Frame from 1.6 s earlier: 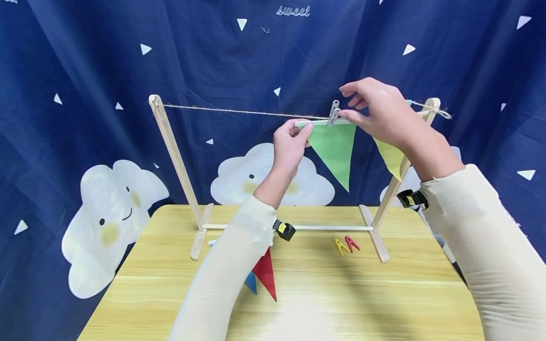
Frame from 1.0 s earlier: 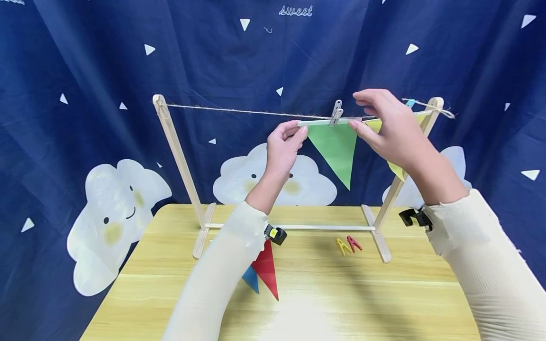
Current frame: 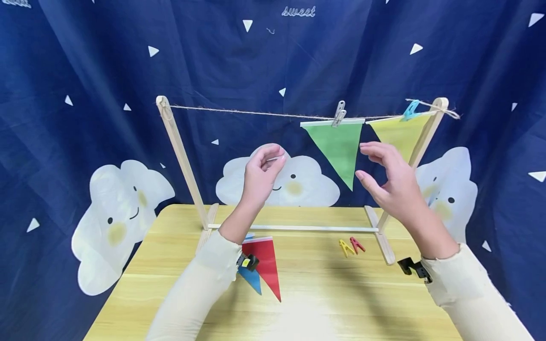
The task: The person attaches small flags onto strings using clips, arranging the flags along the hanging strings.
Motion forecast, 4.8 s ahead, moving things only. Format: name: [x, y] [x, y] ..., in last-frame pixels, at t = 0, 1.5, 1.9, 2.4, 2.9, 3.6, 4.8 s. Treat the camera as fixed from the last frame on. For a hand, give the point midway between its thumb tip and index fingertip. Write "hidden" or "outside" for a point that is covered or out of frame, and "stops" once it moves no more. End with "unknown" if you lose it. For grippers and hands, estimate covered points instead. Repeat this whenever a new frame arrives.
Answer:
left hand: [281, 153] [267, 208] [259, 220] [252, 231] [246, 240] [245, 243] [245, 245]
right hand: [361, 160] [353, 224] [348, 233] [345, 245] [343, 248] [344, 249] [346, 252]

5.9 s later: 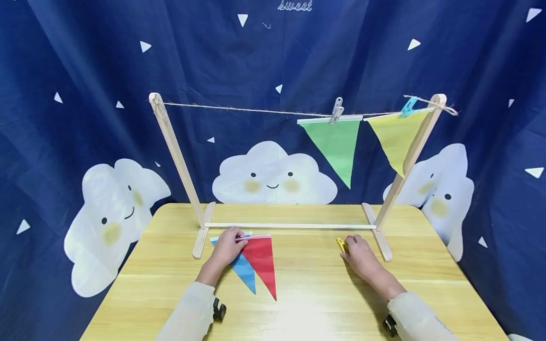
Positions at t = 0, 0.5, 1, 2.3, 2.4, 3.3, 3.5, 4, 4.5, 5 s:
red triangular flag: [261, 258] [262, 255] [261, 256] [258, 248] [257, 247] [259, 232] [259, 231] [261, 223] [261, 217] [261, 204]
yellow clothes clip: [341, 245] [341, 245] [341, 245] [335, 237] [334, 235] [327, 216] [327, 215] [324, 202] [317, 189] [314, 176]
left hand: [243, 242] [244, 239] [245, 237] [244, 228] [244, 227] [243, 215] [243, 214] [244, 209] [243, 201] [242, 188]
right hand: [343, 251] [343, 251] [343, 251] [337, 241] [337, 239] [330, 219] [331, 216] [327, 204] [321, 192] [319, 178]

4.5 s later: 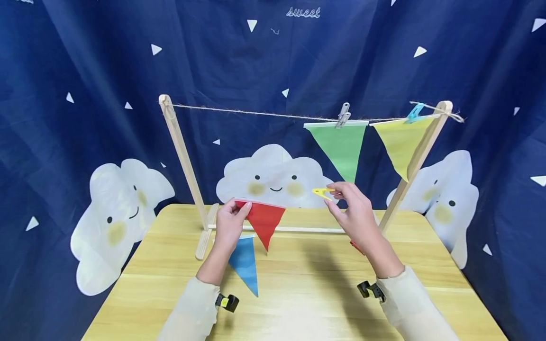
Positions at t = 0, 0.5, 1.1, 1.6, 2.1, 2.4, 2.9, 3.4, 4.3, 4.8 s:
red triangular flag: [265, 219] [266, 206] [265, 192] [268, 182] [268, 168] [272, 162] [274, 155] [276, 150] [279, 145] [280, 146]
yellow clothes clip: [322, 192] [320, 179] [311, 160] [307, 143] [303, 130] [298, 122] [293, 111] [289, 108] [285, 114] [282, 117]
left hand: [248, 203] [248, 190] [245, 175] [246, 162] [245, 148] [248, 141] [250, 131] [253, 126] [255, 120] [256, 120]
right hand: [326, 195] [324, 181] [316, 160] [312, 143] [307, 130] [303, 121] [297, 106] [290, 100] [283, 105] [283, 109]

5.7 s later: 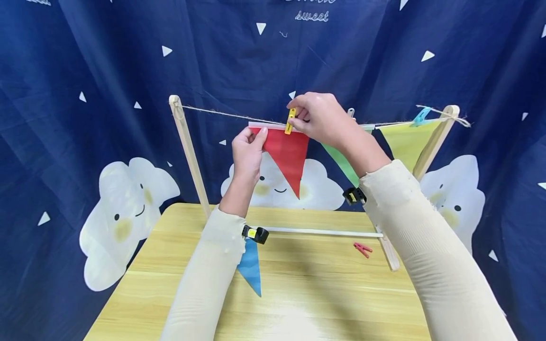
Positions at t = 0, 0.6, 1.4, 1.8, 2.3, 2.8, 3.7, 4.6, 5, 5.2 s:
left hand: [265, 125] [265, 127] [254, 140] [256, 155] [257, 177] [259, 199] [250, 225] [237, 235] [232, 236] [231, 237]
right hand: [288, 116] [293, 107] [315, 127] [325, 150] [335, 177] [340, 203] [352, 230] [357, 245] [360, 248] [363, 251]

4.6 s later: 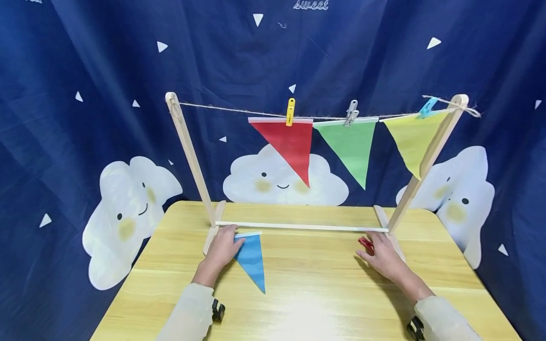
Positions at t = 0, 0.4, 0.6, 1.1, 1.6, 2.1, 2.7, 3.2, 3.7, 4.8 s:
red clothes clip: [366, 245] [367, 245] [368, 245] [366, 244] [366, 243] [366, 243] [366, 243] [366, 243] [366, 244] [357, 234]
right hand: [361, 242] [365, 244] [367, 248] [368, 249] [368, 249] [370, 249] [370, 250] [370, 250] [370, 249] [360, 236]

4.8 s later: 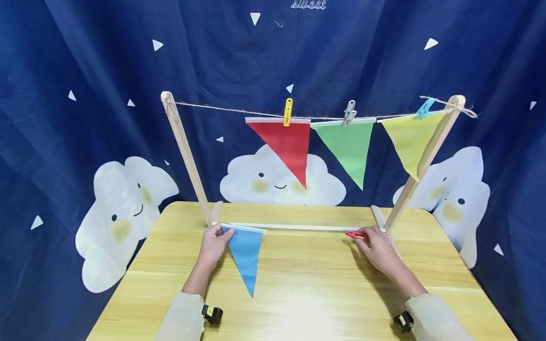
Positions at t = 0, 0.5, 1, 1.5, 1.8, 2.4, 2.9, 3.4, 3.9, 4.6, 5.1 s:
blue triangular flag: [246, 252] [246, 246] [248, 237] [250, 229] [249, 224] [246, 215] [240, 208] [230, 195] [226, 181] [221, 165] [222, 155]
red clothes clip: [355, 235] [344, 230] [334, 221] [322, 214] [311, 208] [297, 192] [288, 175] [282, 162] [267, 149] [253, 125] [239, 108]
left hand: [230, 232] [231, 226] [232, 219] [233, 213] [232, 209] [228, 198] [222, 189] [209, 176] [204, 159] [196, 140] [195, 127]
right hand: [357, 237] [347, 233] [336, 224] [323, 216] [313, 210] [299, 192] [290, 176] [283, 163] [267, 146] [252, 125] [238, 103]

